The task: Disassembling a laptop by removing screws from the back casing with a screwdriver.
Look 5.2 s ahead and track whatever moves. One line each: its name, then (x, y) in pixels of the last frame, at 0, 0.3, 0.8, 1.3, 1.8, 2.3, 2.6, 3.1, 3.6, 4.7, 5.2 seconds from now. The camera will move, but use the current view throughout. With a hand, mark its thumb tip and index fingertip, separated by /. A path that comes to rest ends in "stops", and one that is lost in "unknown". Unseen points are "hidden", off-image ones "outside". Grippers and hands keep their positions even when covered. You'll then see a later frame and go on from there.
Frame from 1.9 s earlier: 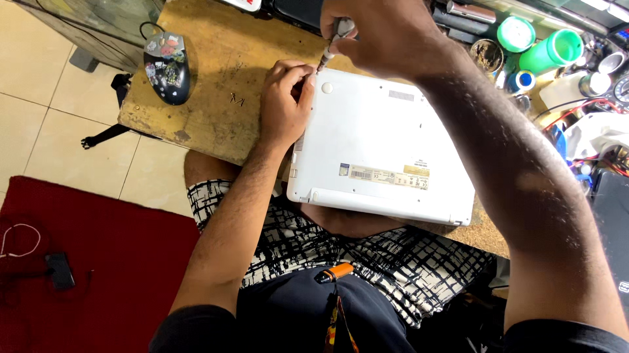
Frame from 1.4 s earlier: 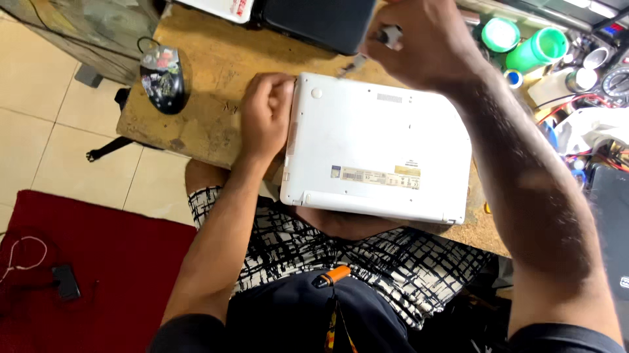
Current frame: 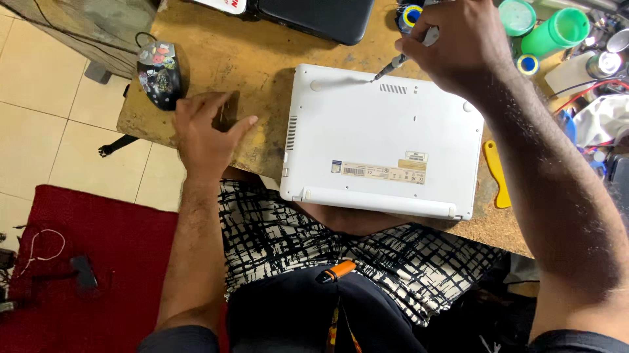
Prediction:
silver and black screwdriver: (405, 55) (403, 56) (402, 56) (403, 55) (400, 57) (387, 62) (394, 54) (390, 70) (396, 66) (451, 80) (441, 78)
left hand: (254, 120)/(229, 96) (238, 100)/(233, 90) (222, 121)/(214, 118) (220, 104)/(219, 102) (248, 97)/(257, 98) (361, 78)/(381, 61) (366, 81)/(370, 69) (367, 98)/(372, 83) (360, 92)/(374, 85) (371, 84)/(374, 85) (363, 76)/(355, 74)
right hand: (399, 42)/(413, 45) (398, 45)/(409, 46) (394, 50)/(408, 51) (396, 46)/(410, 44) (391, 51)/(410, 53) (379, 63)/(413, 56) (425, 57)/(385, 31) (408, 65)/(384, 54) (381, 84)/(396, 51) (464, 72)/(460, 73) (439, 87)/(439, 61)

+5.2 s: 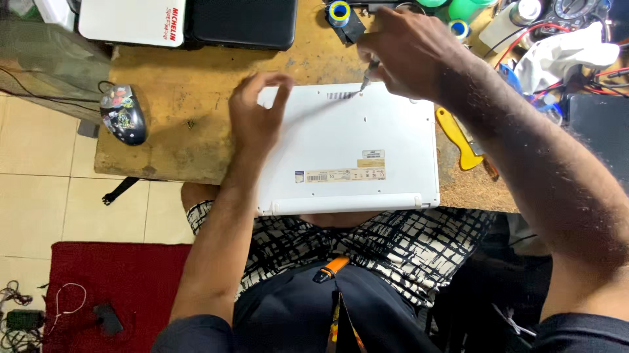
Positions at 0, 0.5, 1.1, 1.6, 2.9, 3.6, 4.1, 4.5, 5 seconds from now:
silver and black screwdriver: (372, 67) (380, 65) (378, 66) (380, 64) (393, 60) (455, 72) (461, 70) (450, 70) (452, 72)
small metal screw: hidden hidden hidden hidden (365, 84) hidden hidden hidden (198, 117)
left hand: (290, 81)/(289, 80) (193, 124)/(194, 115) (204, 126)/(190, 107) (297, 91)/(301, 86) (364, 91)/(362, 92) (362, 88)/(359, 92) (362, 87)/(359, 92) (357, 80)/(356, 83) (192, 118)/(188, 118)
right hand: (373, 75)/(366, 52) (371, 89)/(373, 56) (385, 56)/(372, 52) (398, 60)/(368, 50) (400, 61)/(389, 52) (469, 57)/(468, 59) (475, 51)/(482, 59) (451, 68)/(453, 57) (466, 59)/(468, 61)

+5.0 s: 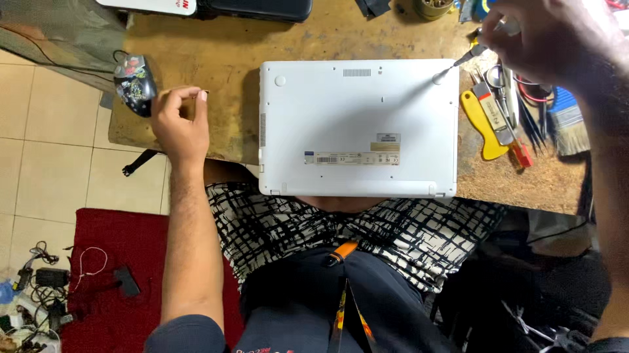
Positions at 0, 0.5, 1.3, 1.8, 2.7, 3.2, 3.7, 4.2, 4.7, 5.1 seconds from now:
silver and black screwdriver: (479, 48) (479, 42) (483, 44) (486, 44) (494, 91) (474, 95) (480, 92) (482, 92) (484, 89) (482, 94)
left hand: (201, 92)/(198, 91) (222, 105)/(213, 79) (284, 84)/(281, 69) (450, 75)/(451, 64) (457, 58)/(446, 64) (457, 60)/(450, 60) (461, 62)/(453, 65) (458, 66)/(451, 61) (449, 71)/(444, 63) (455, 67)/(432, 65)
right hand: (495, 34)/(498, 36) (507, 47)/(474, 25) (490, 54)/(487, 25) (487, 53)/(490, 29) (506, 81)/(505, 84) (485, 85)/(485, 88) (498, 90)/(477, 72) (497, 86)/(482, 75) (474, 89)/(484, 78) (495, 88)/(478, 75)

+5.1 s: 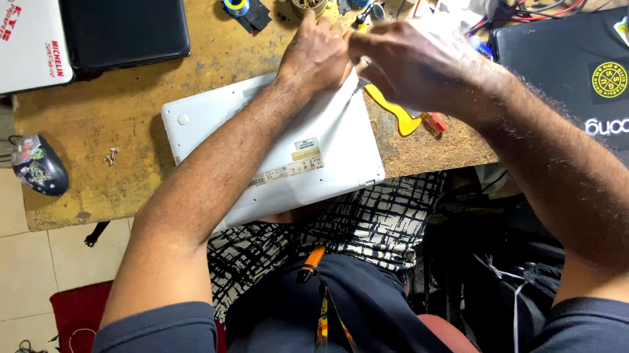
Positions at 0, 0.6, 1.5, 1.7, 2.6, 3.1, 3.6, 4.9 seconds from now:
silver and black screwdriver: (364, 77) (368, 74) (371, 73) (374, 75) (340, 163) (326, 170) (332, 163) (410, 136)
left hand: (350, 53)/(331, 56) (334, 42)/(322, 55) (352, 100)/(351, 91) (352, 95)/(349, 92) (102, 126)/(104, 128) (82, 160)/(88, 150) (92, 152)/(91, 141) (104, 199)/(87, 187)
right hand: (373, 69)/(353, 60) (366, 83)/(363, 55) (364, 87)/(373, 65) (375, 75)/(372, 68) (347, 164)/(352, 157) (332, 171)/(337, 165) (340, 164)/(343, 156) (418, 141)/(414, 133)

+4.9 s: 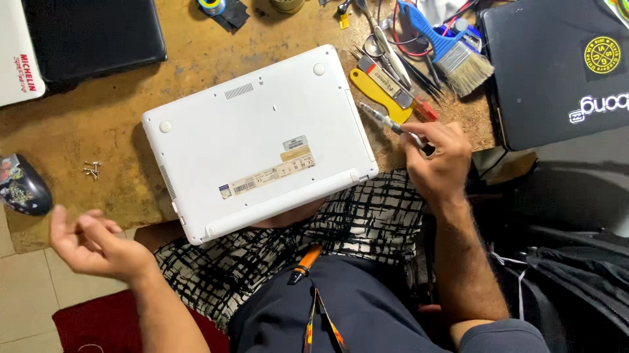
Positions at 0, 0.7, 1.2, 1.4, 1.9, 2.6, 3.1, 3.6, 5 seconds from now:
white laptop: (260, 145) (260, 160) (255, 183) (244, 156) (210, 98) (195, 104) (212, 122) (230, 133) (229, 142)
left hand: (82, 220)/(62, 209) (196, 226)/(199, 215) (196, 279)/(196, 256) (178, 282)/(146, 262) (127, 174)/(71, 161) (92, 140)/(9, 150) (117, 202)/(1, 216) (220, 265)/(151, 246) (197, 272)/(181, 239)
right hand: (406, 134)/(402, 126) (356, 144)/(355, 129) (334, 118)/(347, 83) (400, 55)/(369, 36) (354, 41)/(348, 22) (332, 37)/(337, 37) outside outside (205, 275)/(185, 275)

